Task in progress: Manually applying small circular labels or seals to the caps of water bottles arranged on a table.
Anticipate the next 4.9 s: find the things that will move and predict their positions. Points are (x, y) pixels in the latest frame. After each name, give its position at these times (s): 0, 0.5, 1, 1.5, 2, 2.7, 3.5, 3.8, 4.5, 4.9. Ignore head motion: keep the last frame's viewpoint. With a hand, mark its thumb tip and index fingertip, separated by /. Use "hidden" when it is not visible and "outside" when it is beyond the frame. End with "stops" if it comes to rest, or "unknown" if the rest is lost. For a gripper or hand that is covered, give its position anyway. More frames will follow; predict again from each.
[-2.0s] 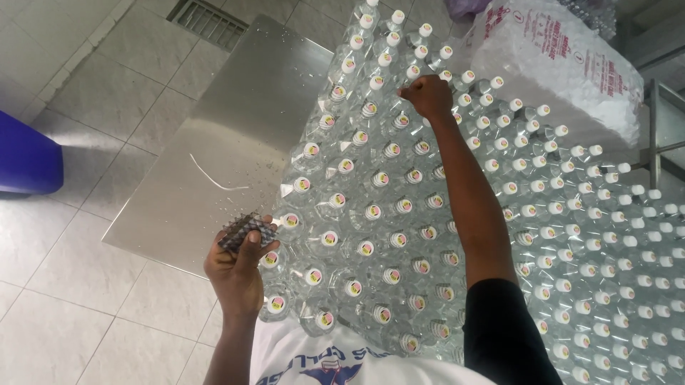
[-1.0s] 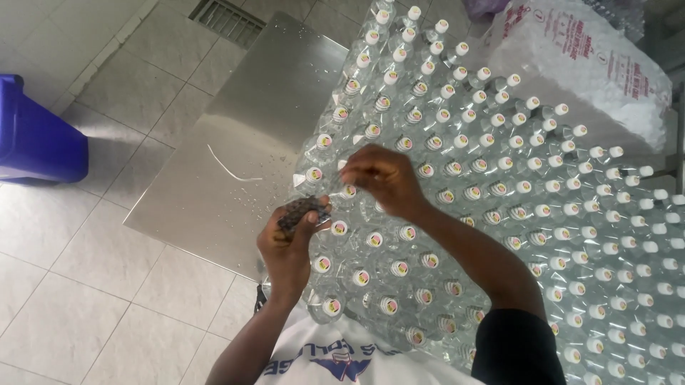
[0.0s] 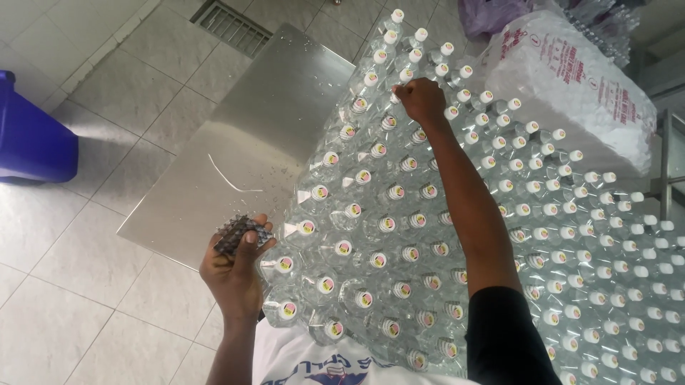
bundle of clear printed plastic cap seals: (242, 233) (263, 229) (293, 234) (264, 239) (221, 236) (222, 231) (243, 239) (259, 247) (259, 288) (325, 278)
left hand: (251, 234)/(249, 226) (276, 232)/(278, 220) (311, 236)/(306, 227) (278, 237)/(278, 230) (229, 234)/(231, 227) (231, 230)/(234, 224) (253, 240)/(257, 233) (272, 247)/(277, 236) (273, 291)/(277, 276) (342, 280)/(340, 271)
right hand: (394, 86)/(411, 104) (375, 82)/(385, 70) (313, 220)/(312, 217) (389, 107)/(390, 111) (389, 61)/(397, 81) (364, 69)/(376, 76) (360, 87)/(371, 75) (380, 82)/(390, 59) (374, 101)/(369, 76) (367, 264)/(358, 233)

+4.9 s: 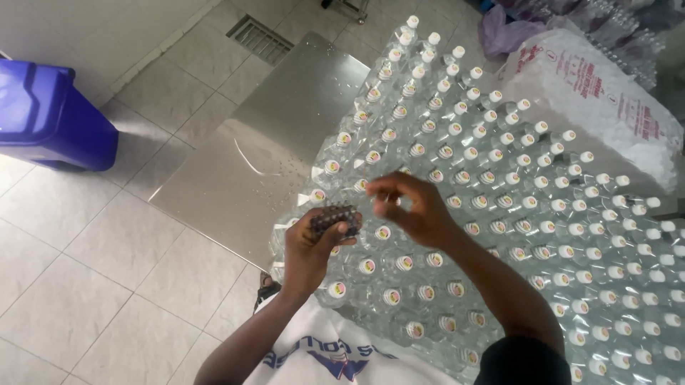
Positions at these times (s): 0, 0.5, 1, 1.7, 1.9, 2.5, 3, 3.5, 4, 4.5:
bundle of clear printed plastic cap seals: (333, 220) (410, 274) (408, 279) (371, 257) (370, 254) (387, 251) (411, 254) (410, 257) (380, 249) (379, 247)
left hand: (348, 221)/(347, 216) (416, 282)/(420, 275) (419, 287)/(420, 283) (383, 262)/(383, 257) (383, 259)/(382, 253) (399, 259)/(398, 250) (423, 265)/(419, 257) (420, 262)/(420, 258) (393, 253)/(390, 247) (391, 251)/(389, 246)
right hand: (371, 211)/(365, 187) (432, 276)/(434, 269) (546, 206)/(539, 213) (486, 145)/(488, 162) (476, 142)/(481, 160) (467, 155)/(488, 145) (435, 259)/(431, 252) (489, 229)/(492, 223) (539, 174)/(536, 196) (515, 167)/(518, 188)

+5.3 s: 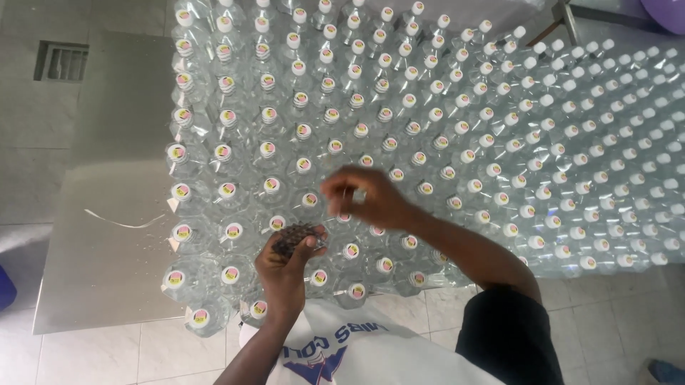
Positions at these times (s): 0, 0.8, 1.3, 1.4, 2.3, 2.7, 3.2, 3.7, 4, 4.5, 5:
bundle of clear printed plastic cap seals: (296, 237) (337, 246) (294, 255) (293, 253) (266, 251) (254, 251) (277, 256) (331, 243) (365, 254) (373, 259) (343, 257)
left hand: (312, 238)/(314, 232) (346, 250)/(341, 243) (309, 250)/(308, 244) (306, 249)/(304, 244) (269, 256)/(278, 244) (259, 248)/(272, 241) (294, 245)/(293, 246) (349, 246)/(349, 239) (377, 254)/(376, 240) (378, 262)/(378, 257) (352, 260)/(351, 250)
right hand: (327, 207)/(325, 194) (359, 231)/(354, 225) (431, 84)/(442, 104) (427, 83)/(436, 103) (410, 97)/(414, 103) (402, 103)/(412, 101) (395, 110)/(407, 105) (368, 203)/(366, 191) (378, 238)/(379, 231) (408, 236)/(409, 231) (496, 147)/(496, 166)

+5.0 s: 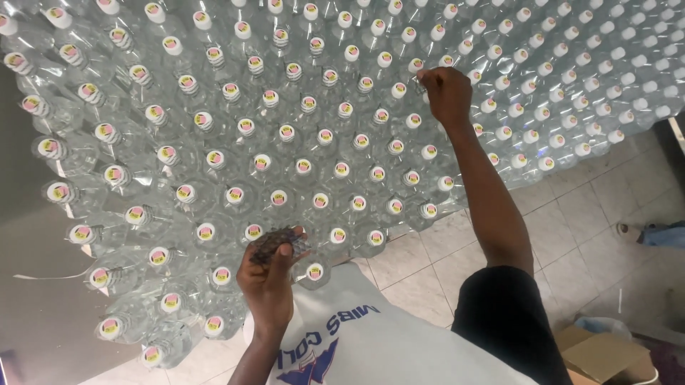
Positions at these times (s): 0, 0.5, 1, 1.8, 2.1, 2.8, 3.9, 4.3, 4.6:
bundle of clear printed plastic cap seals: (277, 245) (271, 241) (293, 235) (317, 244) (310, 245) (298, 244) (306, 250) (333, 252) (349, 258)
left hand: (286, 246)/(285, 235) (280, 242)/(282, 232) (303, 238)/(304, 226) (329, 246)/(328, 239) (321, 249)/(319, 241) (308, 248)/(306, 239) (316, 254)/(315, 247) (343, 256)/(340, 248) (356, 263)/(351, 255)
right hand: (421, 72)/(428, 91) (392, 82)/(408, 99) (378, 110)/(394, 83) (432, 173)/(435, 171) (433, 112)/(443, 133) (410, 108)/(424, 131) (407, 129)/(428, 107) (352, 245)/(355, 244) (376, 252)/(372, 249)

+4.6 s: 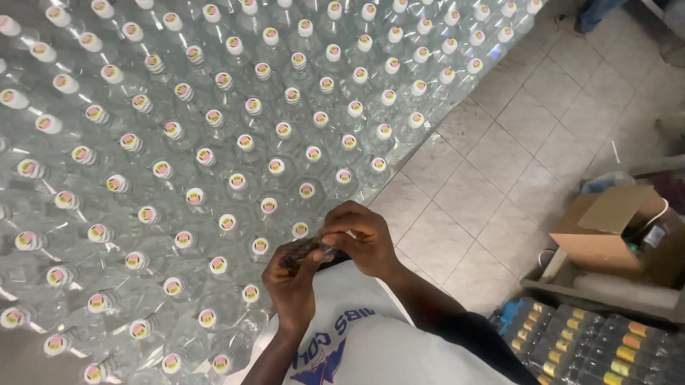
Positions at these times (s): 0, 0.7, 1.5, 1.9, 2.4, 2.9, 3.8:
bundle of clear printed plastic cap seals: (306, 252) (283, 260) (285, 261) (322, 239) (328, 225) (333, 205) (365, 193)
left hand: (318, 252)/(311, 247) (295, 257)/(294, 253) (298, 258)/(297, 255) (342, 239)/(334, 235) (338, 223)/(340, 219) (341, 202)/(342, 201) (376, 190)/(375, 188)
right hand: (324, 237)/(321, 235) (397, 114)/(413, 141) (369, 146)/(387, 124) (342, 236)/(342, 220) (405, 175)/(395, 177) (435, 102)/(439, 123) (416, 147)/(428, 124)

